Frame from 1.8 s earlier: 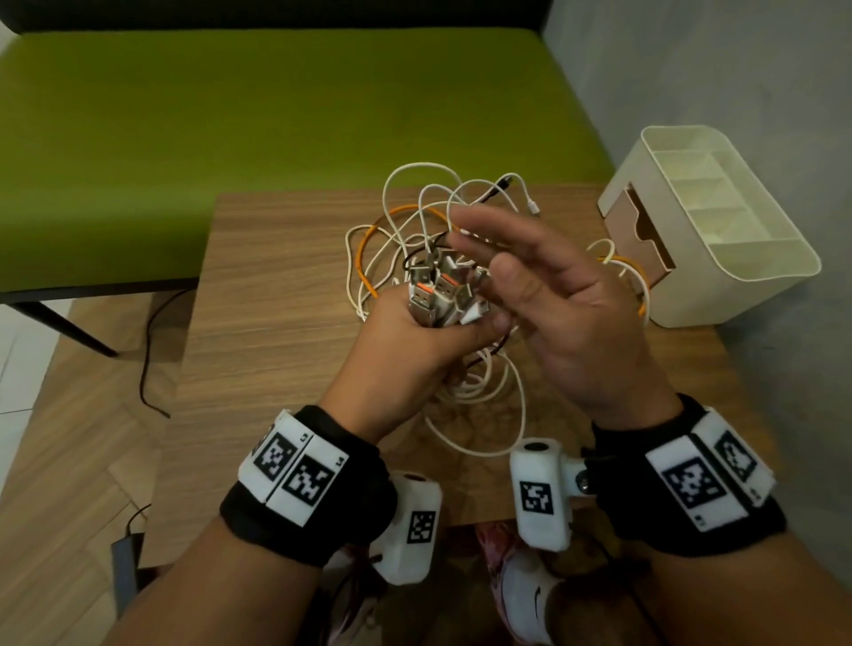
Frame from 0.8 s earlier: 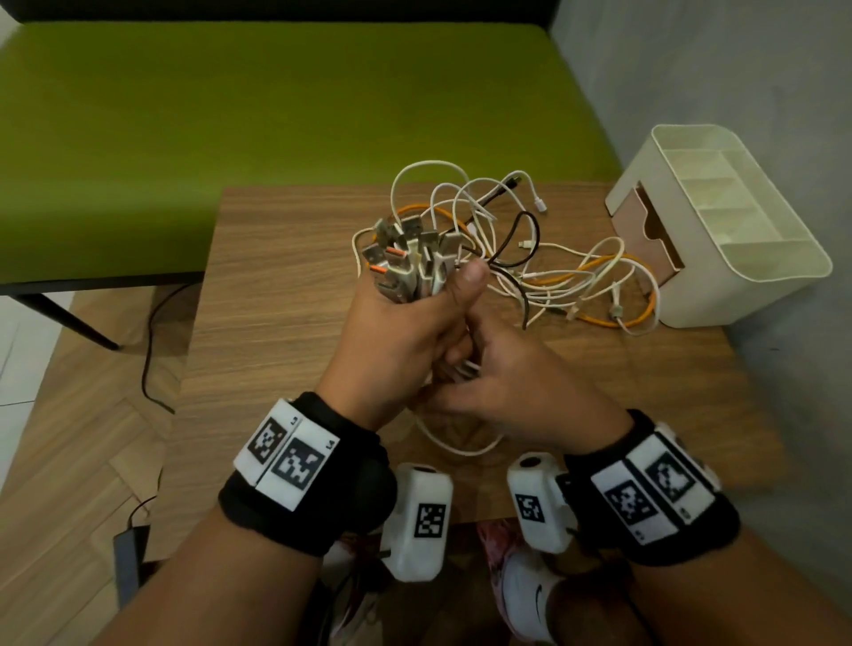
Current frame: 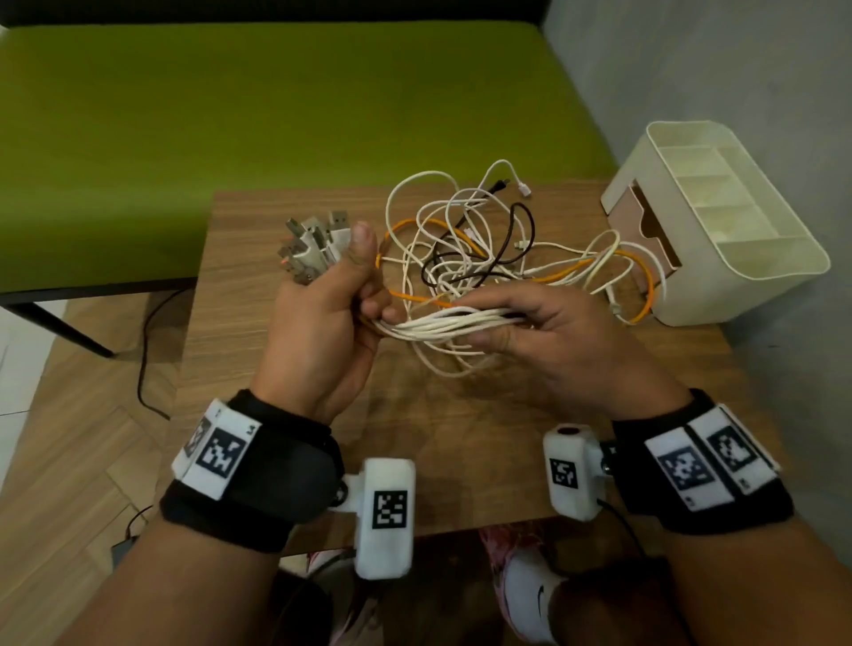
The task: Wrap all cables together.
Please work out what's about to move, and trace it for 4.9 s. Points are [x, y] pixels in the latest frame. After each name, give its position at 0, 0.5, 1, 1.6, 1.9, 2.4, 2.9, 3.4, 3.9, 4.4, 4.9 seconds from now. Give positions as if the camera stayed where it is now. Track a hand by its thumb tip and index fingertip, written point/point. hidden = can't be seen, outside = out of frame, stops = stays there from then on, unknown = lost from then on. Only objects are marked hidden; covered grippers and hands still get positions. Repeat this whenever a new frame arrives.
bunch of white, orange and black USB cables: [439, 306] [463, 290] [460, 288] [461, 276] [455, 267] [464, 273] [463, 272] [490, 262] [467, 314] [448, 256] [449, 260]
left hand: [368, 230]/[367, 265] [499, 336]/[509, 325] [475, 323]/[488, 290] [466, 322]/[457, 334] [435, 299]/[419, 311] [457, 316]/[446, 331] [454, 318]/[438, 331] [489, 335]/[456, 367] [475, 358]/[438, 370] [396, 247]/[408, 283] [456, 270]/[470, 293]
right hand: [468, 336]/[450, 301] [483, 316]/[480, 294] [458, 352]/[489, 203] [528, 298]/[546, 224] [483, 289]/[510, 271] [476, 295]/[502, 280] [489, 289]/[507, 264] [488, 277]/[526, 253] [472, 362]/[434, 283] [473, 278]/[454, 258] [461, 282]/[442, 255]

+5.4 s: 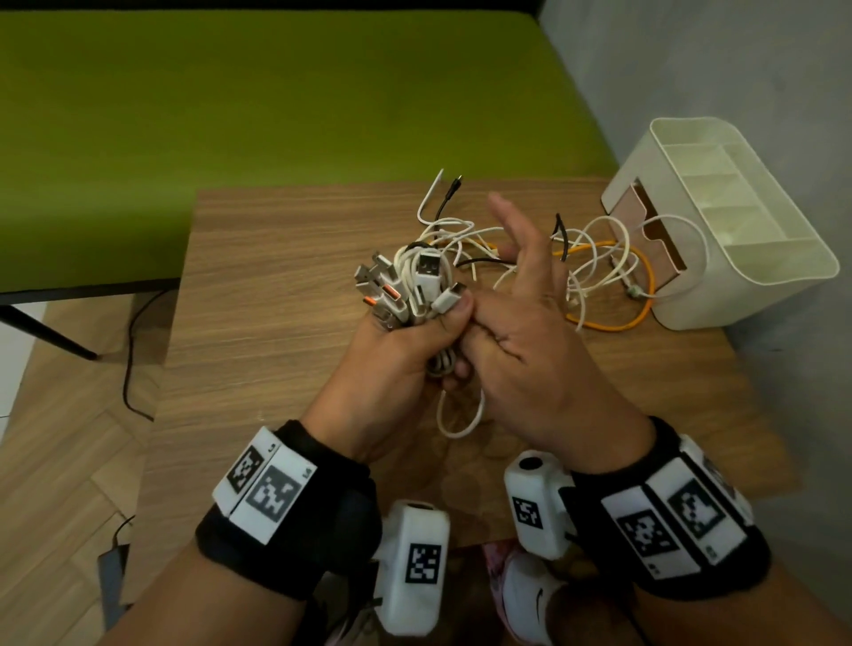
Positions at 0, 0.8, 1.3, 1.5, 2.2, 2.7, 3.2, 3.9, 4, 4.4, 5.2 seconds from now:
bunch of white, orange and black USB cables: [429, 273] [443, 294] [426, 304] [426, 330] [418, 313] [396, 321] [413, 328] [425, 282] [438, 280] [447, 293] [434, 300]
left hand: [466, 304]/[473, 308] [408, 264]/[429, 281] [385, 256]/[398, 275] [403, 265]/[404, 288] [329, 239]/[331, 272] [350, 242]/[355, 282] [391, 257]/[402, 283] [447, 291]/[462, 270] [465, 298]/[468, 280] [493, 365]/[489, 350] [462, 399]/[483, 362]
right hand: [455, 308]/[422, 299] [506, 331]/[494, 294] [421, 374]/[451, 228] [430, 374]/[423, 326] [444, 331]/[465, 260] [405, 358]/[398, 295] [447, 314]/[452, 244] [441, 361]/[463, 234] [456, 346]/[464, 230] [475, 321]/[458, 230] [430, 326]/[436, 244]

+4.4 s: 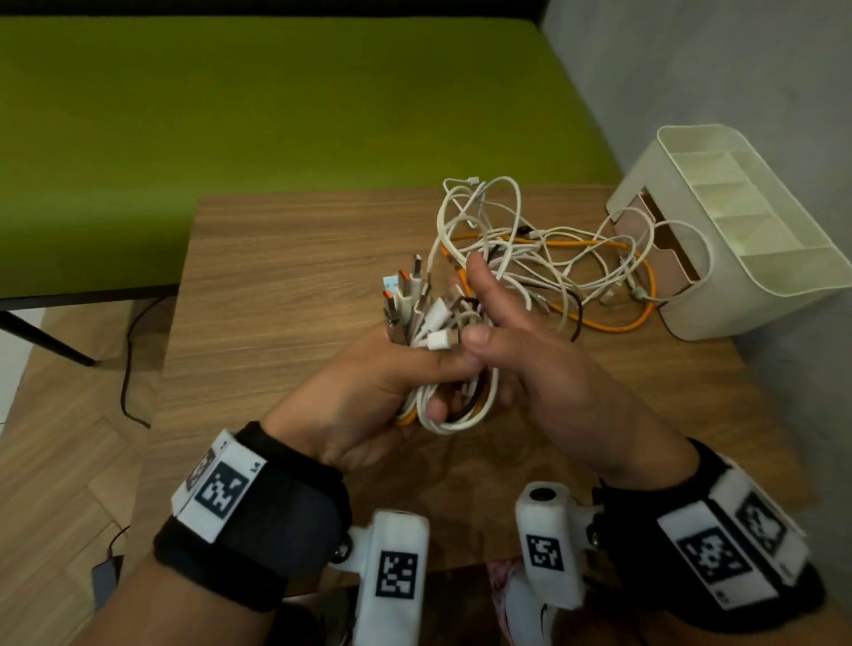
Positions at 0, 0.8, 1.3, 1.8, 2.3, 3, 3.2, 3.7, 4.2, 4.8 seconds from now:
bunch of white, orange and black USB cables: [453, 306] [439, 311] [445, 315] [456, 334] [444, 319] [460, 322] [439, 313] [436, 298] [445, 322] [453, 326]
left hand: [500, 381]/[497, 365] [467, 414]/[488, 375] [500, 378]/[505, 347] [487, 412]/[470, 418] [466, 401]/[457, 393] [490, 396]/[489, 383] [471, 378]/[460, 366] [451, 361]/[438, 347] [459, 398]/[442, 379] [451, 406]/[436, 387]
right hand: [484, 338]/[463, 240] [435, 339]/[441, 253] [488, 314]/[455, 239] [487, 305]/[453, 264] [524, 309]/[502, 233] [469, 361]/[492, 215] [471, 345]/[513, 200] [487, 348]/[526, 300] [533, 291]/[481, 259] [565, 258]/[577, 296]

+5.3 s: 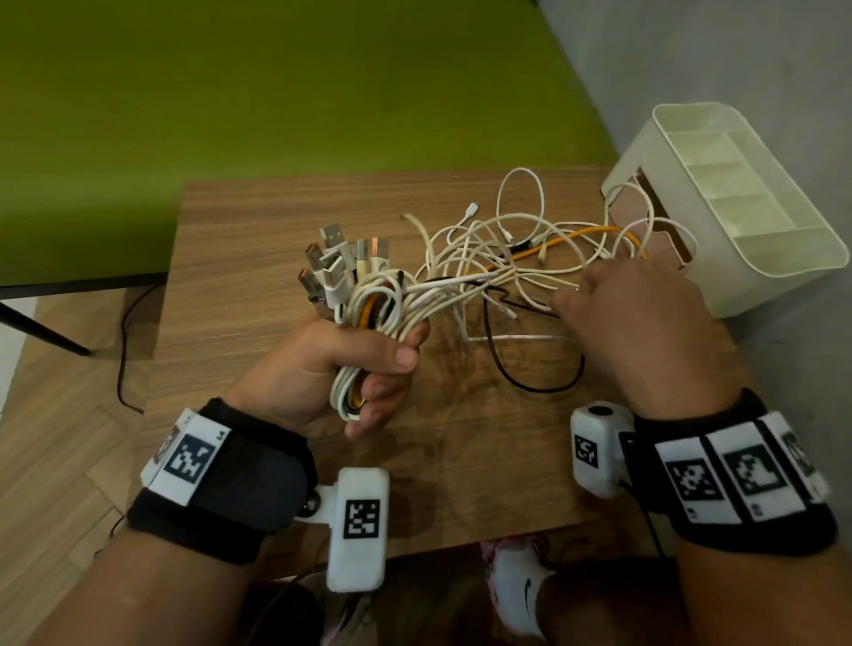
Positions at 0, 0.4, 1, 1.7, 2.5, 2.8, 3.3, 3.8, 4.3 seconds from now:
bunch of white, orange and black USB cables: [433, 293] [437, 305] [436, 313] [409, 256] [424, 270] [416, 272] [416, 277] [377, 291] [369, 264]
left hand: [427, 363]/[413, 342] [440, 379]/[429, 364] [437, 390]/[430, 371] [423, 297]/[424, 294] [453, 301]/[461, 281] [448, 305]/[452, 292] [462, 309]/[456, 265] [381, 270]/[391, 253] [398, 263]/[393, 258]
right hand: [564, 287]/[586, 313] [512, 311]/[549, 287] [461, 322]/[446, 250] [468, 273]/[446, 264] [463, 284]/[433, 286] [448, 290]/[441, 315] [443, 289]/[419, 281] [532, 256]/[524, 269] [397, 339]/[411, 291]

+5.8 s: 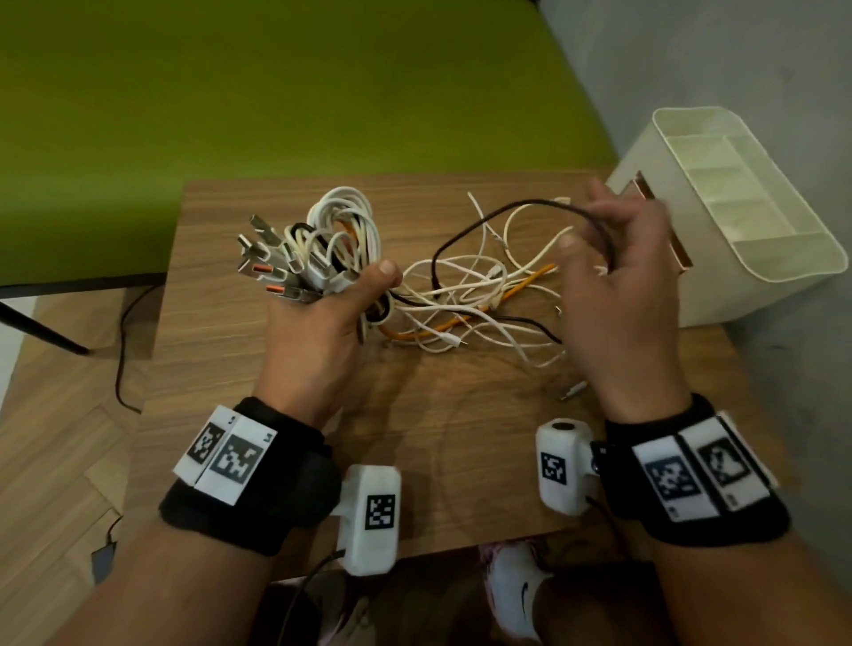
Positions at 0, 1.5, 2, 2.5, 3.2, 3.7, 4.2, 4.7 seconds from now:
bunch of white, orange and black USB cables: [393, 293] [370, 306] [368, 288] [387, 307] [406, 285] [423, 299] [422, 293] [424, 301]
left hand: [389, 264]/[380, 258] [366, 269]/[377, 257] [374, 264]/[379, 253] [388, 268]/[404, 276] [433, 297]/[440, 282] [463, 341]/[476, 302] [453, 331]/[468, 303] [457, 357]/[457, 345]
right hand: [567, 234]/[585, 204] [503, 300]/[506, 273] [489, 300]/[480, 197] [441, 299]/[455, 237] [425, 313]/[446, 215] [422, 373]/[434, 238] [444, 343]/[462, 217] [453, 326]/[474, 253]

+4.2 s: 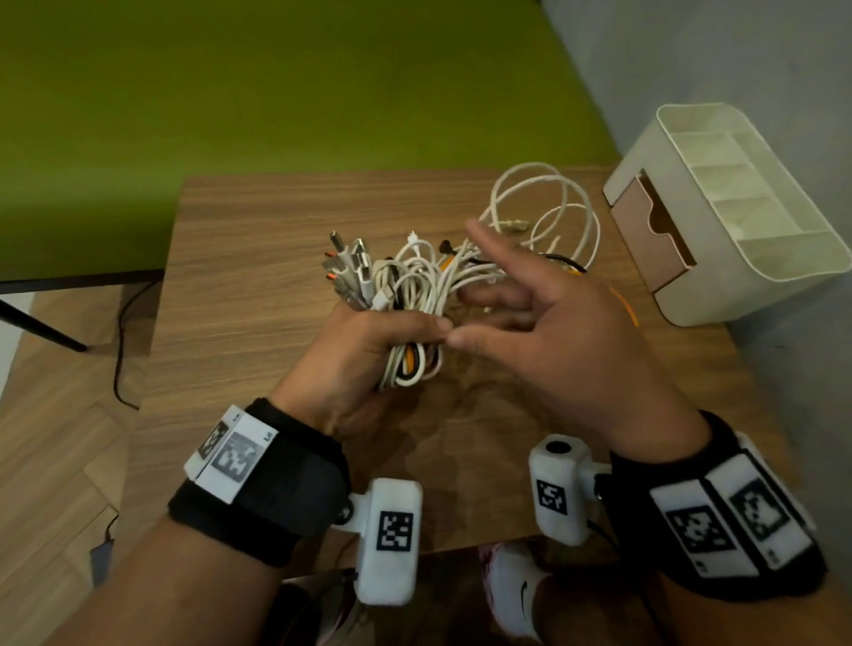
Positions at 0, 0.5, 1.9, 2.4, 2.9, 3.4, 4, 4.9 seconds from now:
bunch of white, orange and black USB cables: [423, 290] [426, 298] [395, 284] [401, 289] [390, 281] [400, 294] [402, 279] [425, 299]
left hand: [455, 329]/[470, 301] [459, 356]/[460, 344] [422, 314]/[406, 317] [430, 323]/[421, 319] [408, 309]/[397, 318] [433, 343]/[405, 338] [431, 318]/[449, 299] [470, 326]/[467, 293]
right hand: [446, 342]/[465, 214] [455, 324]/[476, 251] [472, 315]/[482, 314] [477, 287]/[468, 261] [475, 319]/[500, 234] [460, 328]/[471, 324] [476, 268]/[454, 275] [463, 271]/[444, 236]

